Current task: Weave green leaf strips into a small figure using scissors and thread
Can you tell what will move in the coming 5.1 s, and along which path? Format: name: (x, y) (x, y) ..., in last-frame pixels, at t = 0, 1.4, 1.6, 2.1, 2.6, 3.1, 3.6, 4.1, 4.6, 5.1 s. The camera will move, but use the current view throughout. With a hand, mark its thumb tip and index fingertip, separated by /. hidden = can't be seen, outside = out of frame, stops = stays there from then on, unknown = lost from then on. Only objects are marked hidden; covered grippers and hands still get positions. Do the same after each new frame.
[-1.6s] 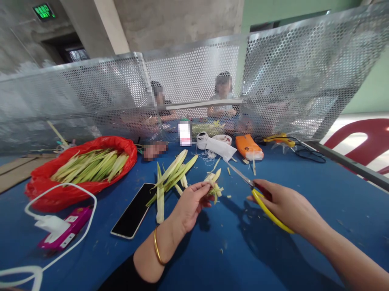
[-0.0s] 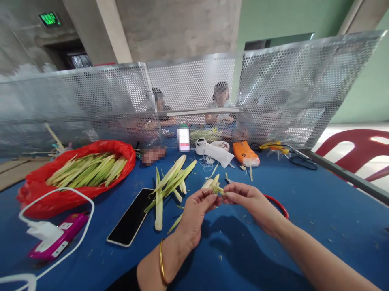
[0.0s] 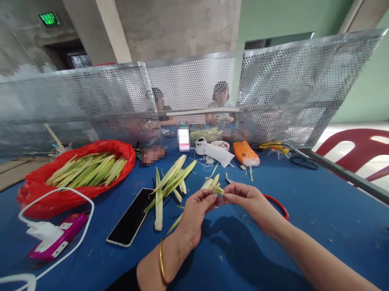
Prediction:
small woven leaf figure: (216, 189) (227, 209) (226, 207) (225, 204) (223, 199) (214, 188) (216, 196) (219, 200) (215, 195) (212, 191)
left hand: (219, 195)/(218, 194) (223, 197)/(222, 202) (220, 192)/(223, 206) (220, 198)/(224, 201) (220, 196)/(219, 195) (218, 194)/(216, 196) (224, 199)/(220, 203) (223, 203)/(222, 203) (222, 200)/(220, 201) (222, 197)/(219, 199)
right hand: (224, 193)/(224, 195) (225, 199)/(226, 203) (224, 198)/(226, 202) (224, 198)/(225, 202) (228, 194)/(227, 191) (220, 203)/(223, 205) (224, 203)/(227, 208) (225, 204)/(227, 208) (222, 209)/(225, 213) (222, 204)/(228, 208)

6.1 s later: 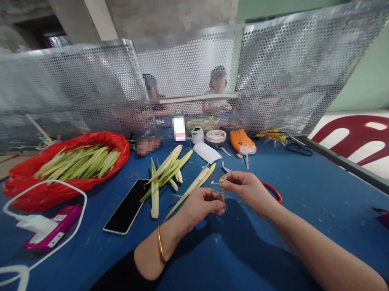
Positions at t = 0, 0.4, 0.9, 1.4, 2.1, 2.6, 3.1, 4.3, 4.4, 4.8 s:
small woven leaf figure: (222, 186) (231, 179) (246, 161) (290, 152) (292, 141) (283, 140) (266, 145) stops
left hand: (230, 205)/(224, 205) (223, 201)/(217, 202) (223, 204)/(220, 207) (224, 207)/(222, 209) (223, 207)/(221, 210) (221, 207)/(220, 209) (221, 208)/(220, 210) (207, 191)/(204, 184) (195, 186)/(194, 186) (168, 171)/(173, 173)
right hand: (219, 182)/(222, 185) (227, 172)/(231, 176) (242, 158)/(244, 161) (277, 154)/(275, 155) (287, 148)/(291, 147) (285, 148)/(289, 147) (281, 149)/(285, 148) (239, 188)/(241, 185) (242, 189)/(244, 188) (241, 178)/(240, 179)

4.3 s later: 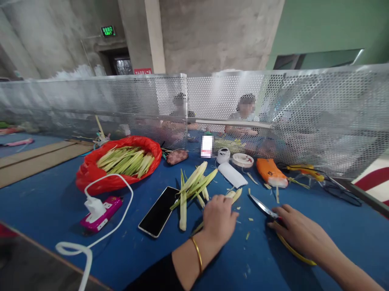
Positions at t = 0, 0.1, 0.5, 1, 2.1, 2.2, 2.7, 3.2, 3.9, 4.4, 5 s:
scissors with red and yellow handles: (275, 218) (275, 218) (275, 218) (275, 218) (275, 218) (275, 218) (275, 218) (275, 218) (279, 222) (280, 211) (277, 221)
green corn husk leaves: (201, 184) (201, 184) (205, 179) (246, 197) (250, 212) (246, 213) (252, 196) (247, 195) (245, 192) (231, 180) (243, 191)
left hand: (238, 215)/(233, 206) (223, 206)/(222, 205) (199, 184)/(202, 187) (237, 187)/(240, 187) (237, 184)/(242, 191) (236, 182)/(243, 189) (263, 208)/(255, 206) (243, 190)/(232, 175) (248, 196)/(242, 206) (230, 182)/(228, 191) (242, 192)/(240, 204)
right hand: (270, 221)/(271, 217) (273, 223)/(275, 222) (274, 210)/(271, 211) (260, 205)/(255, 194) (255, 210)/(251, 211) (251, 216)/(246, 212) (255, 210)/(256, 212) (266, 205)/(262, 207) (298, 234)/(283, 218) (273, 218)/(266, 199) (265, 222)/(263, 214)

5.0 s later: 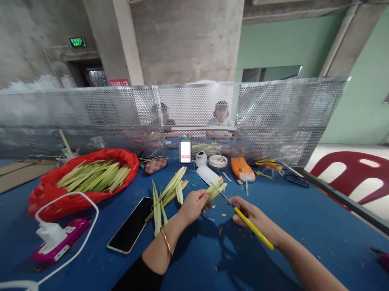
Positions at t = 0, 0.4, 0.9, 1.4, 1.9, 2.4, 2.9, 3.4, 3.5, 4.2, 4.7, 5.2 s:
scissors with red and yellow handles: (240, 213) (241, 213) (241, 213) (243, 215) (244, 218) (243, 217) (246, 204) (253, 205) stops
green corn husk leaves: (213, 191) (211, 191) (212, 193) (211, 197) (213, 201) (212, 203) (199, 201) (226, 206) (226, 208) (226, 201) (219, 200) (213, 200)
left hand: (211, 192)/(211, 204) (209, 192)/(208, 203) (211, 193)/(210, 204) (212, 196)/(210, 207) (215, 201)/(213, 214) (214, 202)/(210, 213) (209, 192)/(209, 194) (227, 211)/(224, 212) (225, 209)/(223, 212) (216, 194)/(212, 200) (222, 198)/(228, 215) (227, 206)/(222, 205)
right hand: (229, 217)/(230, 210) (230, 217)/(232, 209) (233, 220)/(228, 212) (236, 222)/(232, 218) (229, 222)/(233, 219) (232, 215)/(236, 217) (253, 213)/(246, 203) (224, 207)/(225, 211) (225, 208)/(225, 211) (233, 201)/(234, 206) (230, 203)/(230, 205) (230, 215)/(227, 216)

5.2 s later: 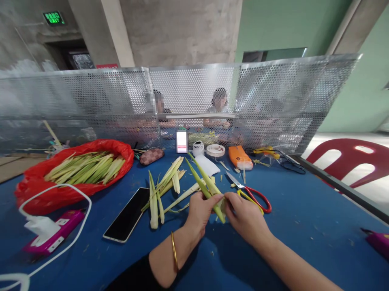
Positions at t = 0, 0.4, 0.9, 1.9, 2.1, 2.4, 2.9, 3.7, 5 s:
green corn husk leaves: (209, 189) (212, 188) (211, 191) (216, 188) (218, 188) (218, 189) (218, 183) (228, 190) (220, 196)
left hand: (223, 195)/(218, 193) (222, 196)/(218, 192) (222, 195)/(217, 191) (228, 198)/(226, 199) (229, 199)/(226, 200) (228, 199)/(226, 201) (223, 191)/(220, 197) (221, 198)/(221, 201) (220, 202)/(220, 201)
right hand: (225, 203)/(222, 203) (220, 208)/(222, 203) (225, 203)/(224, 203) (222, 202)/(224, 206) (224, 204)/(221, 204) (225, 204)/(222, 204) (224, 199)/(230, 207) (221, 197)/(226, 204) (222, 204)/(222, 201)

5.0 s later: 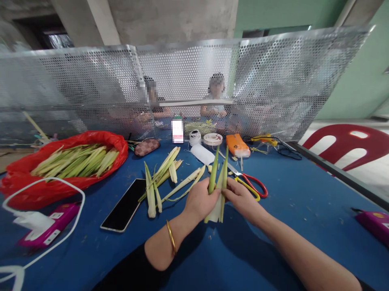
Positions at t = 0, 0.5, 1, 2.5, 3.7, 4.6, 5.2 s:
green corn husk leaves: (217, 184) (219, 179) (224, 178) (223, 186) (215, 185) (215, 187) hidden
right hand: (219, 192)/(218, 189) (220, 190)/(225, 195) (222, 184)/(227, 192) (230, 187)/(229, 183) (221, 183)/(227, 190) (217, 185)/(219, 192) (255, 205)/(260, 220)

